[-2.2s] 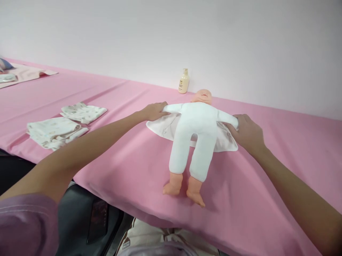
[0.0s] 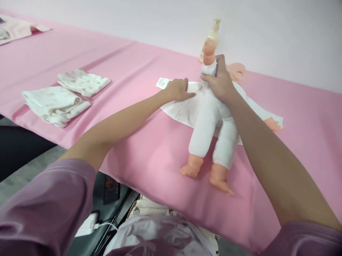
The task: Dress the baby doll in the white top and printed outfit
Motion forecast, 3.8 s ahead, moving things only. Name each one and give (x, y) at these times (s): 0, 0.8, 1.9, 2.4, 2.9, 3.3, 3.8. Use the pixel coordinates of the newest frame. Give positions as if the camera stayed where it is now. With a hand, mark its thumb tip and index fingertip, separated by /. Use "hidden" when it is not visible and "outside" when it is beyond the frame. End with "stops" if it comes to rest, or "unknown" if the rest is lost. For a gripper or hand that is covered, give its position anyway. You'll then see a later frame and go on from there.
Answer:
baby doll with white cloth body: (220, 109) (222, 108) (233, 115) (234, 112) (231, 111) (221, 105) (200, 101)
white long-sleeved baby top: (188, 108) (191, 110) (197, 108) (198, 108) (195, 107) (186, 103) (225, 121)
left hand: (195, 94)/(186, 89) (193, 89)/(188, 91) (187, 75)/(182, 81) (188, 77)/(182, 80) (189, 77)/(182, 81) (190, 77)/(184, 81) (193, 77)/(186, 80)
right hand: (201, 72)/(206, 65) (198, 66)/(201, 59) (187, 90)/(197, 90) (251, 90)/(246, 78) (255, 109)/(254, 101) (251, 101)/(254, 92) (229, 93)/(235, 87)

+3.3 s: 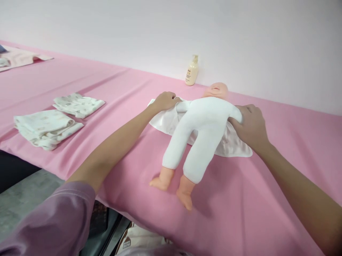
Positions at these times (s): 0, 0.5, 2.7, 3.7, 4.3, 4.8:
baby doll with white cloth body: (204, 121) (186, 119) (186, 121) (182, 125) (183, 125) (184, 122)
white long-sleeved baby top: (174, 121) (209, 136) (213, 138) (212, 135) (210, 134) (212, 124)
left hand: (177, 98)/(171, 102) (179, 98)/(173, 100) (234, 113)/(240, 110) (214, 122)/(217, 112) (213, 112)/(220, 113) (205, 102)/(210, 107)
right hand: (229, 117)/(230, 109) (210, 111)/(214, 105) (226, 122)/(231, 127) (225, 122)/(230, 127) (216, 120)/(219, 124) (208, 131)/(214, 134)

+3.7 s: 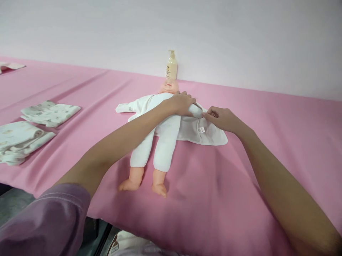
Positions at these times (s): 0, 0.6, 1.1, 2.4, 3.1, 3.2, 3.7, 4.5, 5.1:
baby doll with white cloth body: (162, 122) (163, 122) (164, 119) (165, 116) (185, 114) stops
white long-sleeved baby top: (191, 129) (189, 128) (189, 119) (190, 121) (210, 119) (209, 119) (210, 118) (210, 122) (213, 125)
left hand: (193, 116)/(196, 106) (191, 106)/(199, 107) (182, 98)/(189, 102) (149, 107)/(146, 104) (167, 105)/(164, 96) (164, 109)/(163, 99) (164, 133)/(161, 134) (152, 116)/(146, 117) (147, 117)/(145, 118)
right hand: (203, 115)/(209, 119) (193, 114)/(196, 118) (186, 126)/(193, 128) (189, 116)/(198, 114) (211, 114)/(219, 111) (212, 119)/(217, 112) (206, 143)/(204, 144) (219, 133)/(229, 135) (224, 138)/(228, 140)

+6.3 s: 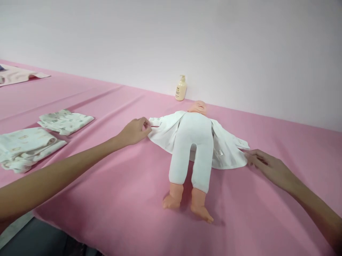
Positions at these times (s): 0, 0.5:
left hand: (152, 129)/(150, 127) (184, 109)/(180, 110)
right hand: (245, 149)/(249, 158) (217, 121)/(218, 123)

